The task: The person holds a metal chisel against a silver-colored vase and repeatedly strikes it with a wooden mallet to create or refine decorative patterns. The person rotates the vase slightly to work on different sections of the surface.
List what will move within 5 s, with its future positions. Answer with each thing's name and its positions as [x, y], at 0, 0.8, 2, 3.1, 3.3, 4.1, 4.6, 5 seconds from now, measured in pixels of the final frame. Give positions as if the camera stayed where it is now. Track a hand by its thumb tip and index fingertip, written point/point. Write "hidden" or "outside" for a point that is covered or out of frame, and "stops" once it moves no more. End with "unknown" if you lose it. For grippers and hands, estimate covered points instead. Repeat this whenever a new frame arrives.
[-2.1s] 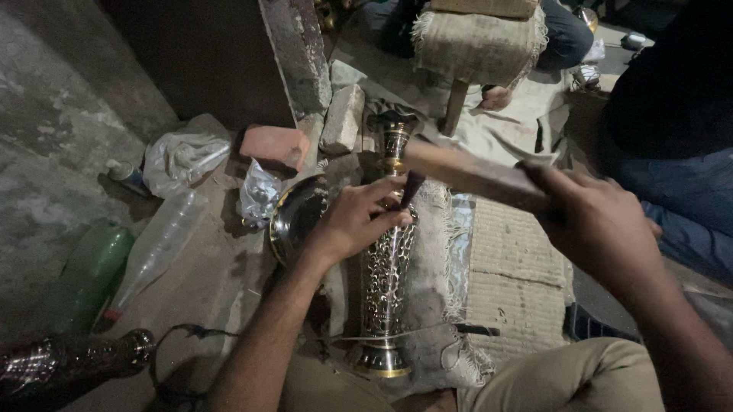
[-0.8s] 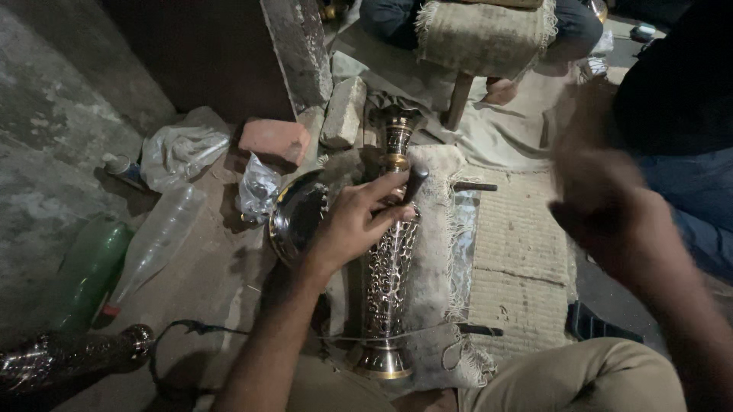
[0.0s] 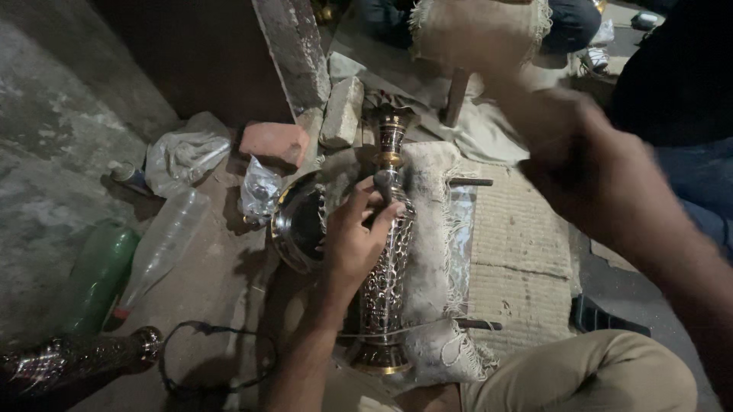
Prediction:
dark metal chisel: [384, 189] [388, 192] [386, 185] [336, 275] [344, 244] [325, 254] [324, 268] [338, 254]
wooden mallet stick: [527, 109] [515, 166] [505, 155] [483, 294] [480, 311] [507, 327] [500, 332] [510, 315]
left hand: [399, 205]/[386, 179] [401, 208]/[386, 179] [398, 207]/[386, 175] [363, 285]/[345, 261] [363, 263]/[349, 233] [341, 279]/[334, 265] [338, 299]/[332, 283] [352, 280]/[346, 262]
right hand: [530, 172]/[532, 112] [533, 178]/[524, 123] [547, 173]/[521, 131] [421, 353]/[417, 317] [440, 340]/[443, 306] [472, 342]/[484, 306] [467, 356]/[484, 318] [488, 356]/[506, 317]

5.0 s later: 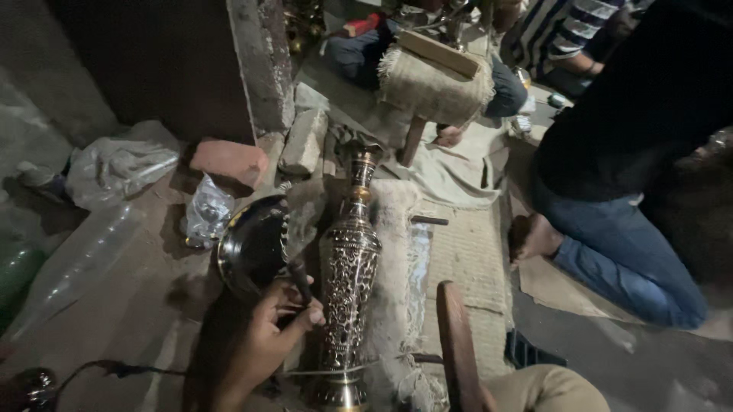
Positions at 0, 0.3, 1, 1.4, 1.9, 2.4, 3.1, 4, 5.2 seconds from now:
dark metal chisel: [302, 285] [323, 247] [411, 239] [414, 238] [414, 239] [415, 239] [415, 234] [410, 246] [409, 248]
wooden mallet stick: [460, 349] [462, 341] [455, 330] [470, 292] [503, 296] [505, 301] [501, 298] [532, 291] [477, 309]
left hand: [316, 312]/[309, 293] [339, 275]/[329, 252] [387, 252]/[414, 231] [391, 254]/[414, 232] [390, 255]/[413, 237] [389, 256]/[413, 239] [392, 254]/[416, 231] [385, 260]/[412, 243] [380, 259]/[409, 244]
right hand: [440, 391]/[457, 351] [445, 391]/[462, 352] [439, 375]/[459, 335] [457, 325]/[483, 290] [470, 326]/[494, 293] [473, 324]/[494, 300] [485, 330]/[510, 297] [467, 328]/[490, 316] [475, 345]/[496, 313]

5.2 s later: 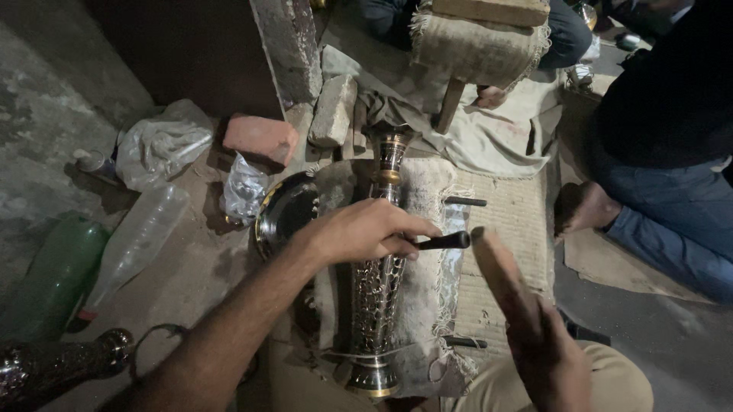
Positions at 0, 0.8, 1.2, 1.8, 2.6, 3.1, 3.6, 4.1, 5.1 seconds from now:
dark metal chisel: [442, 241] [443, 240] [439, 228] [431, 245] [433, 246] [433, 247] [433, 246] [431, 233] [411, 241]
wooden mallet stick: [515, 298] [560, 297] [522, 286] [514, 301] [548, 306] [526, 299] [540, 306] [527, 292] [533, 258]
left hand: [411, 253]/[442, 237] [416, 255]/[446, 237] [421, 246]/[441, 220] [411, 263]/[439, 234] [406, 262]/[434, 243] [402, 260]/[433, 245] [404, 262]/[432, 243] [408, 254]/[430, 226] [400, 263]/[414, 231]
right hand: [512, 334]/[536, 304] [517, 329]/[550, 291] [530, 333]/[551, 298] [488, 329]/[514, 291] [516, 336]/[541, 310] [527, 353]/[570, 309] [563, 314]/[539, 299] [530, 332]/[557, 295] [516, 290]/[536, 257]

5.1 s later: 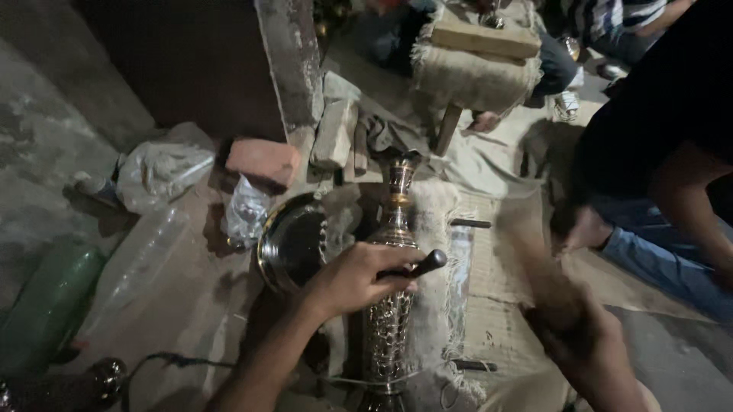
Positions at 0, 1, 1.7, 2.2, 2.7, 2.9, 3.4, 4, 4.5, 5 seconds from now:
dark metal chisel: [425, 264] [427, 265] [427, 255] [417, 263] [419, 265] [416, 268] [418, 267] [418, 267] [398, 252] [421, 274]
wooden mallet stick: [546, 280] [566, 285] [538, 290] [560, 270] [528, 277] [518, 276] [544, 265] [524, 277] [527, 277] [516, 277]
left hand: [414, 287]/[426, 254] [413, 290]/[426, 255] [415, 279]/[420, 256] [413, 293]/[416, 258] [415, 297]/[415, 259] [414, 298]/[420, 262] [412, 297]/[417, 259] [412, 295]/[417, 256] [409, 282]/[407, 251] [418, 302]/[415, 265]
right hand: [531, 313]/[548, 279] [541, 334]/[559, 281] [564, 340]/[565, 291] [532, 307]/[544, 270] [543, 299]/[542, 259] [542, 297]/[533, 262] [530, 304]/[548, 256] [552, 301]/[548, 261] [560, 298]/[547, 261] [529, 302]/[534, 268]

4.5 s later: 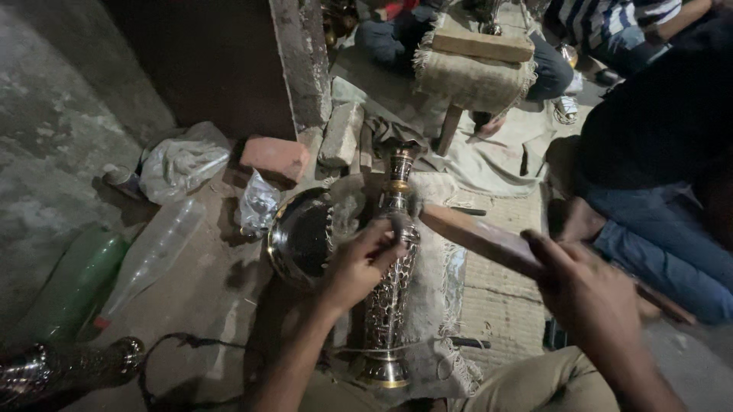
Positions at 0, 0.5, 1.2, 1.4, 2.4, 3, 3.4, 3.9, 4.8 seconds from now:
dark metal chisel: [396, 229] [416, 248] [416, 247] [417, 247] [414, 243] [365, 263] [379, 275] stops
wooden mallet stick: [513, 254] [504, 255] [504, 250] [517, 250] [521, 254] [503, 287] [502, 247] [486, 253] [489, 248]
left hand: [405, 255]/[404, 228] [413, 271]/[411, 240] [414, 272]/[414, 243] [414, 271]/[413, 241] [412, 267]/[413, 241] [386, 279]/[377, 268] [394, 287]/[388, 277] [395, 287]/[386, 270] [394, 287]/[387, 270]
right hand: [542, 273]/[531, 240] [515, 277]/[520, 246] [511, 272]/[516, 231] [517, 270]/[523, 233] [551, 274]/[542, 238] [516, 303]/[518, 273] [513, 268]/[513, 218] [519, 274]/[484, 226] [510, 269]/[499, 225]

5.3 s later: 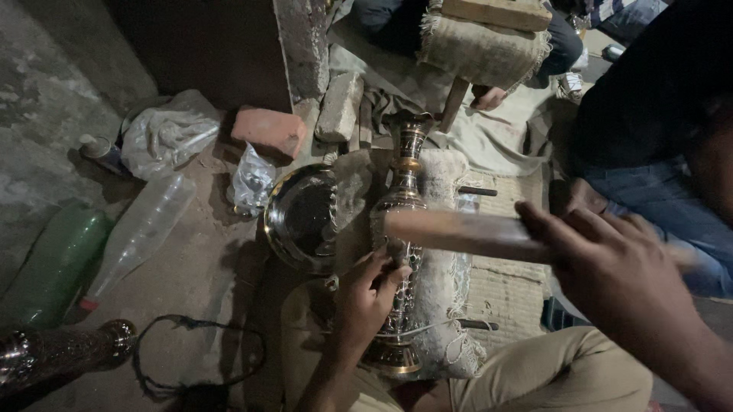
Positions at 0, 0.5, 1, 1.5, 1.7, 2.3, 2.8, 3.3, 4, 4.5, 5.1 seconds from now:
dark metal chisel: [393, 254] [381, 252] [379, 273] [382, 256] [364, 260] [383, 271] [382, 278] [386, 274] [387, 267] [386, 262] [386, 287]
wooden mallet stick: [521, 239] [546, 227] [526, 226] [540, 226] [525, 228] [520, 227] [531, 252] [507, 252] [510, 248] [505, 231] [539, 248]
left hand: [407, 270]/[402, 252] [401, 266]/[392, 256] [401, 272]/[391, 265] [400, 267]/[390, 257] [388, 273]/[378, 263] [402, 282]/[394, 272] [400, 284]/[386, 267] [405, 283]/[396, 274] [403, 280]/[397, 273] [401, 276]/[395, 265] [404, 294]/[390, 282]
right hand: [548, 258]/[526, 203] [574, 237]/[525, 189] [552, 232]/[491, 189] [576, 242]/[528, 189] [559, 246]/[550, 201] [529, 267]/[524, 194] [555, 264]/[500, 215] [545, 277]/[512, 223] [551, 277]/[523, 226] [539, 255]/[518, 205] [561, 262]/[514, 216]

